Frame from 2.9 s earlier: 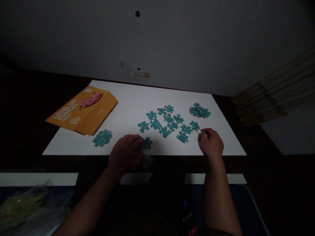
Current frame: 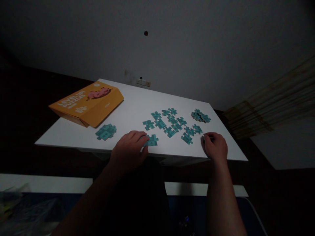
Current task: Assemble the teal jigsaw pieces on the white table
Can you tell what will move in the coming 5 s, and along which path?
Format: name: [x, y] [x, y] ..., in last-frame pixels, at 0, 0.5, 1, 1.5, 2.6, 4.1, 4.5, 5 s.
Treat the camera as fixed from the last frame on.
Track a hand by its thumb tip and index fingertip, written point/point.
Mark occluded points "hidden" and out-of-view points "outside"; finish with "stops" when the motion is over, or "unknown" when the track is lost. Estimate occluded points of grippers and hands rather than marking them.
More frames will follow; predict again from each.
teal jigsaw piece: [172, 119] [172, 119] [172, 119] [172, 119] [172, 119] [170, 118] [161, 138] [160, 139]
right hand: [206, 136]/[205, 137] [206, 136]/[205, 137] [205, 136]/[205, 137] [205, 136]/[206, 137] [206, 136]/[205, 137] [170, 119]/[171, 115] [163, 136]/[159, 133] [163, 137]/[159, 134]

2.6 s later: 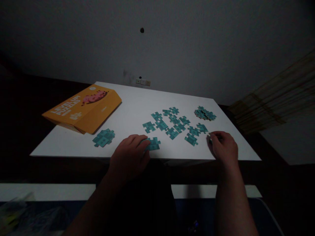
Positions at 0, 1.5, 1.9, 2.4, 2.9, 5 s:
teal jigsaw piece: [174, 120] [172, 117] [163, 141] [162, 142] [173, 133] [169, 138]
right hand: [211, 135]/[211, 135] [172, 119]/[172, 115] [165, 138]/[160, 135] [164, 139]/[160, 136] [175, 133]/[176, 126] [172, 135]/[174, 132]

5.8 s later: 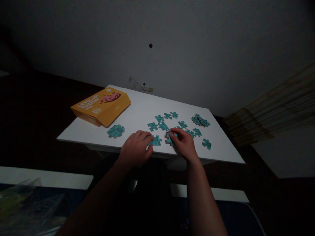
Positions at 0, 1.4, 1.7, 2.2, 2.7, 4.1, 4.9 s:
teal jigsaw piece: [170, 137] [176, 124] stops
teal jigsaw piece: [168, 116] [168, 116] [168, 116] [168, 116] [168, 116] [170, 115] [169, 136]
left hand: [151, 145]/[154, 139] [149, 145]/[155, 141] [149, 145]/[156, 140] [154, 135]/[158, 134] [158, 119]/[161, 115] [159, 118]/[161, 119] [161, 144]/[161, 137]
right hand: [170, 134]/[169, 131] [180, 118]/[179, 121] [178, 117]/[178, 119] [176, 115]/[172, 114] [175, 116]/[170, 114] [172, 115]/[167, 112] [172, 137]/[167, 132]

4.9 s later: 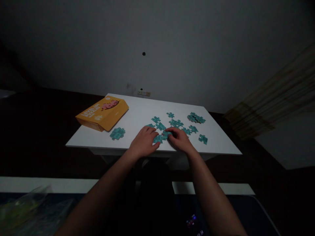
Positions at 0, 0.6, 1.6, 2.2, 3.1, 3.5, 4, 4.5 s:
teal jigsaw piece: [166, 134] [164, 139] [171, 129] [169, 130] [165, 134] [167, 128] stops
left hand: [159, 142]/[159, 136] [158, 142]/[158, 136] [158, 143]/[159, 136] [158, 142]/[158, 136] [158, 144]/[158, 137] [149, 134]/[150, 130] [148, 133]/[154, 120] [144, 133]/[146, 122]
right hand: [169, 136]/[164, 132] [167, 138]/[163, 136] [173, 130]/[173, 124] [173, 130]/[174, 134] [170, 135]/[167, 133] [171, 131]/[171, 131] stops

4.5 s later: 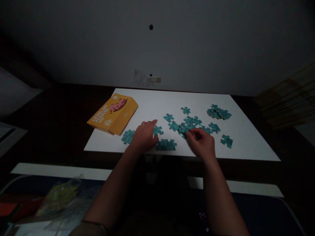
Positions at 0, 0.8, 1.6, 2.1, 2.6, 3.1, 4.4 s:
teal jigsaw piece: [184, 130] [150, 116] [147, 115] stops
teal jigsaw piece: [168, 118] hidden [166, 117] [163, 112] stops
teal jigsaw piece: [173, 126] hidden hidden [173, 125] [168, 119] stops
teal jigsaw piece: [186, 110] [186, 110] [186, 110] [186, 110] [186, 110] [182, 110] [178, 111]
left hand: [156, 134]/[157, 121] [156, 132]/[154, 124] [157, 131]/[157, 123] [158, 131]/[160, 124] [158, 132]/[160, 125] stops
right hand: [187, 133]/[189, 132] [156, 116]/[156, 116] [166, 120]/[164, 116] [176, 132]/[169, 122] [163, 118]/[169, 116] [183, 112]/[180, 107] [182, 115]/[175, 106]

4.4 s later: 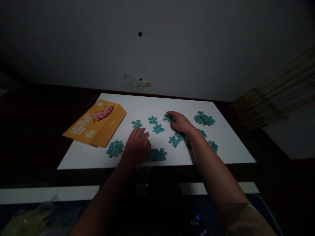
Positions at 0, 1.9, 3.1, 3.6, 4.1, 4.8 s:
teal jigsaw piece: [178, 127] [178, 127] [173, 128] [167, 120] stops
teal jigsaw piece: [168, 118] [210, 122] hidden hidden hidden hidden
teal jigsaw piece: [185, 127] [185, 127] [185, 127] [185, 127] [185, 127] [180, 120]
right hand: [171, 123]/[165, 113] [211, 119]/[219, 120] [176, 132]/[170, 125] [170, 118]/[167, 116] [193, 123]/[191, 120] [187, 123]/[179, 119]

